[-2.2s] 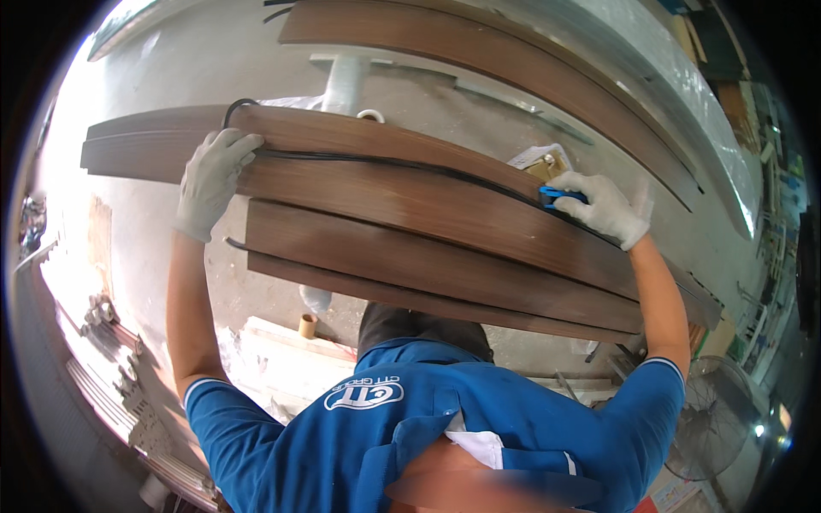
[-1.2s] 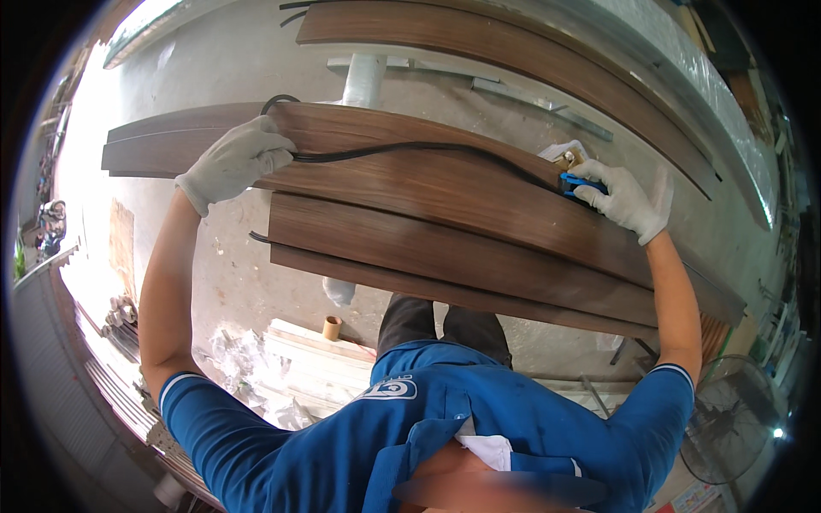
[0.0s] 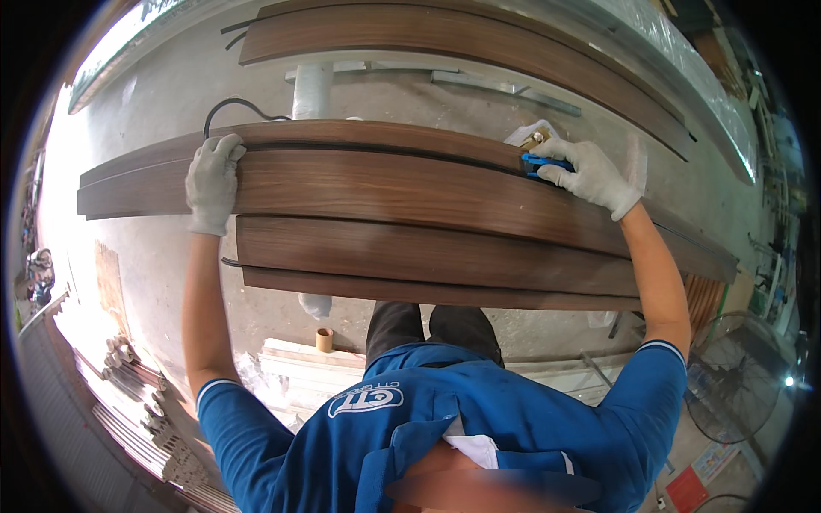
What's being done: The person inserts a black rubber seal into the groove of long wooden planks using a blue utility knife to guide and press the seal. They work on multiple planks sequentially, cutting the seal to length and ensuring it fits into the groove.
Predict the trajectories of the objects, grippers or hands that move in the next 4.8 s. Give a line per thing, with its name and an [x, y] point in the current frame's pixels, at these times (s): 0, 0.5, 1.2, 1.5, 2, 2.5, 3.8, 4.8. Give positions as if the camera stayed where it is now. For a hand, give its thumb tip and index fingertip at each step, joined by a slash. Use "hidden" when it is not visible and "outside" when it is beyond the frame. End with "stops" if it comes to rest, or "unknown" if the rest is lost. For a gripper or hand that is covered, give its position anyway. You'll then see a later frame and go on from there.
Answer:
blue utility knife: [549, 165] [509, 151] [317, 127] [534, 160] [409, 132] [310, 121] [333, 131] [316, 134]
black rubber seal strip: [385, 147] [362, 143] [285, 144] [363, 150] [321, 148] [277, 140] [213, 129] [210, 152]
left hand: [235, 144]/[235, 135] [242, 144]/[237, 137] [241, 142]/[236, 135] [238, 143]/[233, 136] [240, 143]/[234, 137] [246, 144]/[247, 137] [141, 136]/[147, 122] [155, 157]/[151, 162]
right hand: [540, 172]/[536, 155] [493, 157]/[487, 143] [323, 135]/[321, 124] [519, 166]/[511, 152] [401, 142]/[395, 129] [305, 133]/[304, 119] [320, 138]/[329, 125] [303, 146]/[310, 131]

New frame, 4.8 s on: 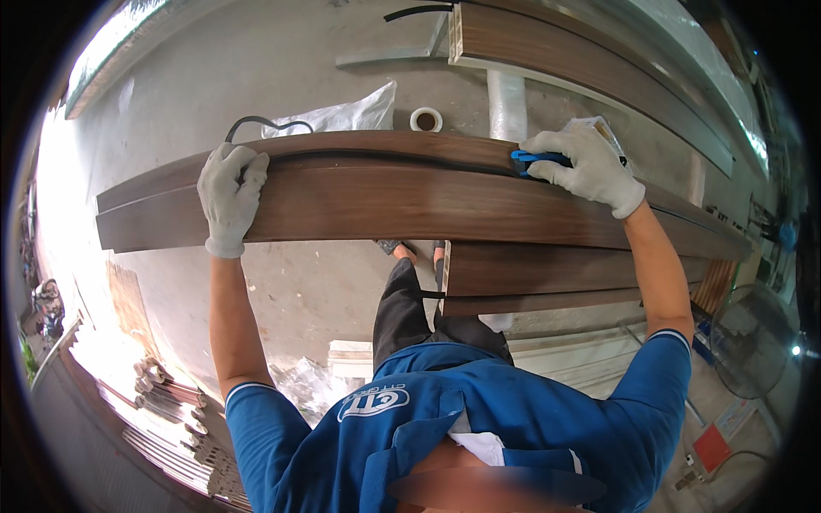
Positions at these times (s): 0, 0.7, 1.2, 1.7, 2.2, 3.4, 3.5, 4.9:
blue utility knife: [543, 160] [407, 135] [482, 142] [393, 128] [453, 141] stops
black rubber seal strip: [391, 156] [332, 152] [356, 157] [324, 154] [283, 90] [199, 175] [198, 175] [276, 175]
left hand: [262, 156]/[255, 163] [268, 153]/[259, 161] [267, 147]/[261, 152] [250, 146]/[246, 145] [130, 141]/[149, 108] [112, 198]/[112, 196] [113, 198]/[114, 195] [106, 231]/[114, 219]
right hand: [531, 171]/[526, 153] [389, 149]/[390, 135] [455, 155]/[453, 140] [385, 144]/[383, 126] [441, 147]/[445, 133] [443, 153]/[446, 143] [446, 153]/[450, 142] [434, 152]/[444, 134]

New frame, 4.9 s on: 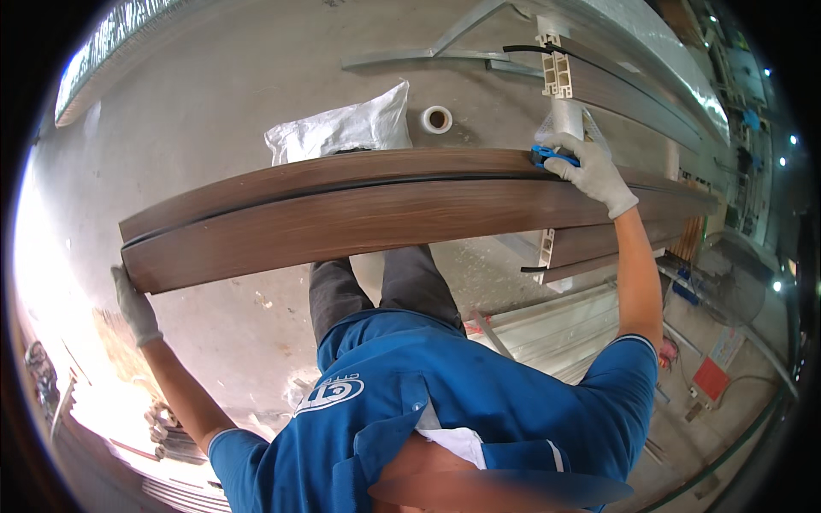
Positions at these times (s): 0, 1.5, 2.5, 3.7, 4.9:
blue utility knife: [555, 158] [440, 156] [249, 176] [168, 196] [191, 188]
black rubber seal strip: [398, 180] [336, 171] [309, 153] [287, 128] [346, 129]
left hand: [118, 272]/[122, 255] [123, 260]/[129, 258] [138, 250]/[146, 251] [128, 240]/[140, 237] [131, 234]/[139, 226]
right hand: [545, 165]/[544, 149] [429, 169]/[417, 149] [246, 192]/[238, 176] [169, 210]/[164, 195] [188, 203]/[187, 188]

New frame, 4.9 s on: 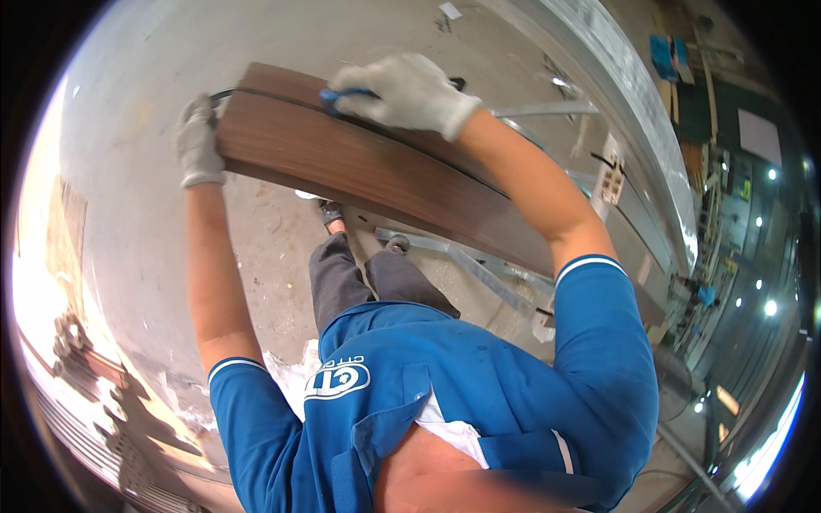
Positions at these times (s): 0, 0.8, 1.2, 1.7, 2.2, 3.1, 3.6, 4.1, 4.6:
blue utility knife: [351, 96] [570, 316] [513, 331] [402, 303] [393, 262] [232, 201] [224, 184] [227, 201] [232, 198]
black rubber seal strip: [398, 139] [507, 153] [507, 153] [507, 153] [507, 153] [345, 123] [313, 105] [469, 156] [469, 156]
left hand: [200, 95]/[211, 95] [541, 337]/[541, 321] [505, 327]/[507, 319] [237, 159]/[235, 130] [233, 90]/[238, 57] [181, 143]/[195, 149] [181, 150]/[178, 167] [145, 173]/[146, 187] [157, 102]/[158, 124]
right hand: [343, 107]/[341, 93] [598, 319]/[598, 297] [510, 349]/[513, 326] [411, 331]/[402, 314] [399, 294]/[388, 269] [210, 227]/[235, 216] [213, 196]/[232, 193] [215, 214]/[230, 220] [214, 211]/[225, 221]

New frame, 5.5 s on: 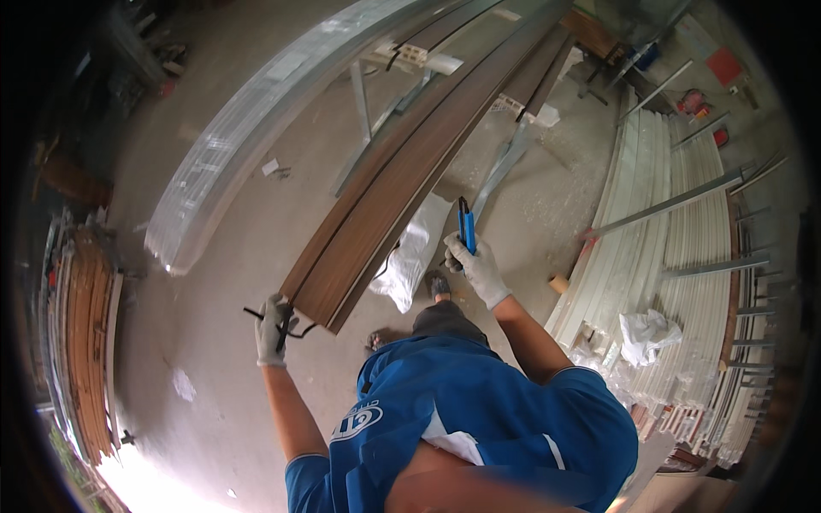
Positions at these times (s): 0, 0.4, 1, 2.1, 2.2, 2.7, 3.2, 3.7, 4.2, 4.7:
blue utility knife: [467, 231] [484, 172] [509, 131] [506, 109] [504, 111] [493, 111] [492, 103] [510, 86] [518, 92] [542, 124]
black rubber seal strip: [391, 158] [391, 158] [404, 155] [386, 213] [406, 180] [426, 135] [407, 143] [428, 118] [439, 133] [464, 176]
long brown grooved plank: [402, 167] [402, 167] [426, 144] [401, 210] [423, 171] [449, 121] [436, 124] [459, 101] [466, 113] [488, 154]
left hand: [270, 298]/[281, 296] [267, 299]/[274, 303] [260, 313]/[274, 320] [272, 326]/[279, 330] [275, 324]/[281, 323] [263, 327]/[268, 346] [238, 335]/[260, 347] [245, 332]/[258, 348] [262, 358]/[282, 384] [299, 395]/[318, 420]
right hand: [448, 240]/[449, 244] [472, 181]/[471, 187] [496, 126]/[492, 132] [493, 96]/[487, 101] [492, 102]/[489, 110] [482, 105]/[479, 113] [484, 96]/[478, 108] [505, 77]/[499, 84] [511, 82]/[506, 88] [535, 115]/[529, 117]

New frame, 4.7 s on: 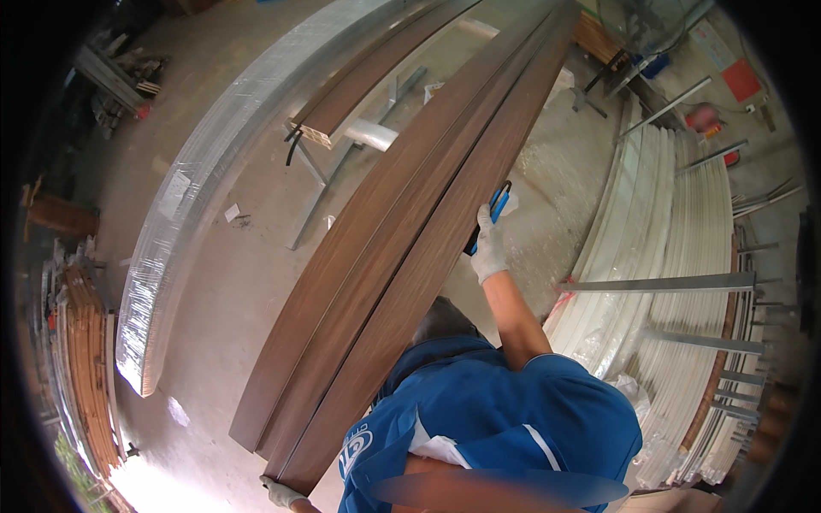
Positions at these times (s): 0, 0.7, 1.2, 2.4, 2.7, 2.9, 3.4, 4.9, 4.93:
blue utility knife: [493, 213] [503, 220] [497, 237] [503, 234] [505, 234] [500, 232] [499, 215] [527, 213] [526, 202]
black rubber seal strip: [417, 240] [419, 262] [416, 268] [417, 270] [420, 265] [421, 264] [417, 256] [403, 286] [403, 286]
long brown grooved plank: [425, 246] [427, 267] [425, 272] [425, 276] [428, 272] [429, 270] [427, 263] [411, 292] [411, 292]
left hand: [255, 473]/[275, 485] [268, 470]/[289, 478] [263, 477]/[283, 486] [251, 463]/[267, 471] [254, 466]/[271, 474] [257, 467]/[275, 478] [261, 466]/[281, 476] [234, 460]/[244, 457] [232, 449]/[242, 447]
right hand: [481, 205]/[478, 200] [492, 210]/[484, 209] [485, 228]/[476, 231] [489, 222]/[482, 217] [490, 225]/[484, 222] [489, 221]/[483, 219] [485, 205]/[480, 204] [510, 217]/[514, 221] [506, 212]/[509, 215]

